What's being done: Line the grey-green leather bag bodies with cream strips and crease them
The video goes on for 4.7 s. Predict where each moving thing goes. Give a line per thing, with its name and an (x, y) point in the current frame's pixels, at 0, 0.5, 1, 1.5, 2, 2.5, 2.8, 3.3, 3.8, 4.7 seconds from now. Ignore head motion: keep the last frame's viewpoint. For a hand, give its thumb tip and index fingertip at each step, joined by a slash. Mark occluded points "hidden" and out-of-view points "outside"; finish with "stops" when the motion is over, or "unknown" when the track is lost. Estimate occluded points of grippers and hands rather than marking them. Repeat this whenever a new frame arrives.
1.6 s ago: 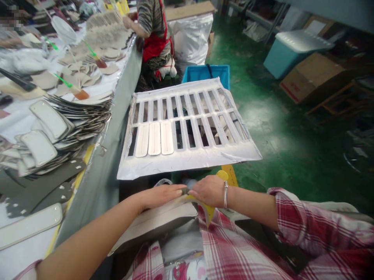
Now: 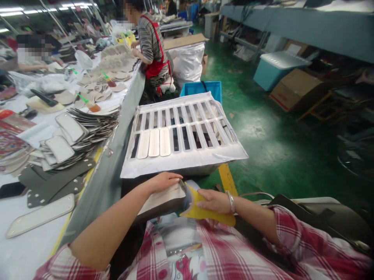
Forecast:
grey-green leather bag body with cream strip: (162, 202) (148, 201) (147, 202) (145, 206) (144, 200) (143, 199) (142, 197) (141, 204) (138, 205) (135, 205)
yellow forked creasing tool: (206, 208) (206, 198) (201, 199) (200, 197) (195, 192) (192, 192) (188, 194) (202, 179) (181, 168) (139, 187)
left hand: (179, 180)/(183, 178) (179, 200)/(181, 172) (177, 197)/(182, 174) (175, 196)/(183, 177) (174, 193)/(181, 176) (181, 206)/(177, 176) (178, 201)/(176, 174) (172, 202)/(167, 180) (172, 195)/(169, 178) (95, 214)/(114, 200)
right hand: (196, 205)/(199, 202) (197, 196)/(198, 195) (192, 197)/(196, 199) (188, 197)/(193, 201) (186, 191)/(190, 196) (183, 189)/(189, 197) (179, 191)/(183, 198) (192, 183)/(194, 181) (172, 171)/(174, 169) (129, 181)/(138, 181)

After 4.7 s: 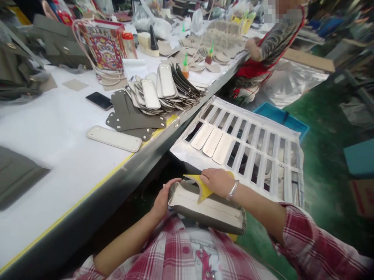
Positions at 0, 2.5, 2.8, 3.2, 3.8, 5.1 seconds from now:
grey-green leather bag body with cream strip: (206, 208) (207, 202) (206, 198) (206, 202) (188, 203) (209, 206)
yellow forked creasing tool: (206, 187) (187, 175) (189, 178) (193, 185) (216, 228) (170, 216)
left hand: (166, 184)/(180, 180) (170, 184)/(172, 192) (174, 180)/(180, 183) (177, 181)/(183, 179) (167, 183)/(177, 180) (169, 179)/(180, 179)
right hand: (201, 175)/(204, 179) (169, 177)/(178, 177) (173, 176)/(181, 179) (180, 179)/(186, 183) (212, 222)/(211, 219) (170, 214)/(165, 227)

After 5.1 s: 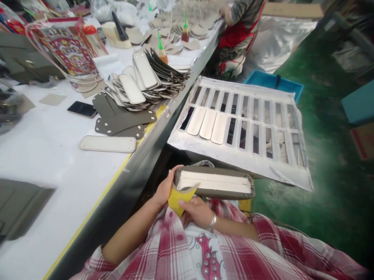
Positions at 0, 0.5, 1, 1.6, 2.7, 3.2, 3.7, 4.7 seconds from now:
grey-green leather bag body with cream strip: (215, 184) (217, 179) (218, 181) (216, 183) (208, 185) (191, 185) (196, 189) (215, 184)
yellow forked creasing tool: (180, 202) (184, 196) (187, 198) (189, 201) (193, 143) (179, 148) (187, 154) (200, 165)
left hand: (170, 169)/(182, 167) (176, 167)/(184, 164) (180, 167)/(184, 167) (203, 173)/(196, 167) (177, 173)/(183, 165) (176, 173)/(182, 166) (176, 172)/(183, 170) (174, 158)/(185, 160)
right hand: (179, 200)/(178, 213) (184, 196)/(181, 211) (185, 196)/(185, 209) (184, 199)/(183, 205) (183, 148)/(185, 144) (170, 150)/(171, 148) unknown

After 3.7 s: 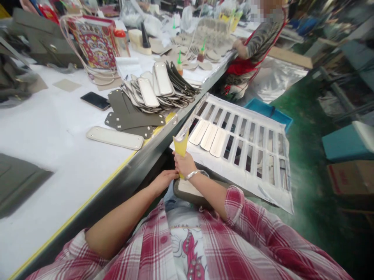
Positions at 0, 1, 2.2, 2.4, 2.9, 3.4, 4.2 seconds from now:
grey-green leather bag body with cream strip: (196, 193) (214, 192) (214, 191) (216, 188) (216, 191) (209, 192) (211, 191)
yellow forked creasing tool: (192, 160) (202, 172) (200, 169) (198, 169) (202, 170) (228, 175) (266, 207)
left hand: (180, 175)/(186, 173) (181, 161)/(189, 165) (181, 176)/(184, 168) (181, 161)/(188, 161) (197, 174)/(195, 176) (201, 182)/(198, 164) (244, 216)/(249, 190)

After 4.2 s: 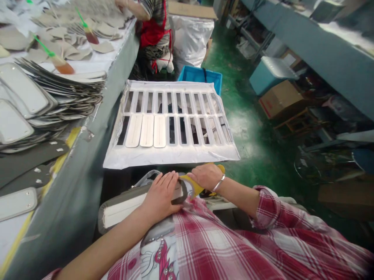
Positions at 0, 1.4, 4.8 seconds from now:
grey-green leather bag body with cream strip: (137, 205) (134, 207) (147, 183)
yellow forked creasing tool: (200, 181) (197, 205) (197, 155)
studded grey-green base panel with cream backing: (15, 205) (15, 205) (140, 209)
left hand: (182, 205)/(179, 175) (173, 208)/(175, 178) unknown
right hand: (188, 174)/(195, 176) (189, 203)/(196, 207) (182, 189)/(185, 195)

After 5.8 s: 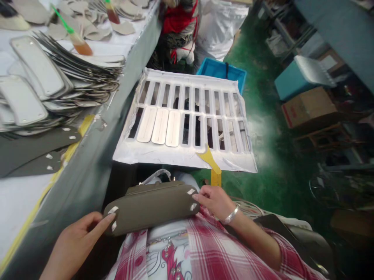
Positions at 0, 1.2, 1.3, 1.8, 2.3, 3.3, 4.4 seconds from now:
grey-green leather bag body with cream strip: (153, 187) (143, 192) (151, 191) (155, 197) (155, 194) (151, 192) (139, 192)
studded grey-green base panel with cream backing: (152, 208) (146, 212) (149, 211) (153, 217) (156, 210) (155, 209) (137, 214)
right hand: (195, 195)/(202, 202) (190, 197)/(199, 203) (192, 195)/(200, 202) (195, 198)/(202, 204) (197, 197)/(202, 202) (193, 196)/(202, 195) (119, 237)/(114, 201)

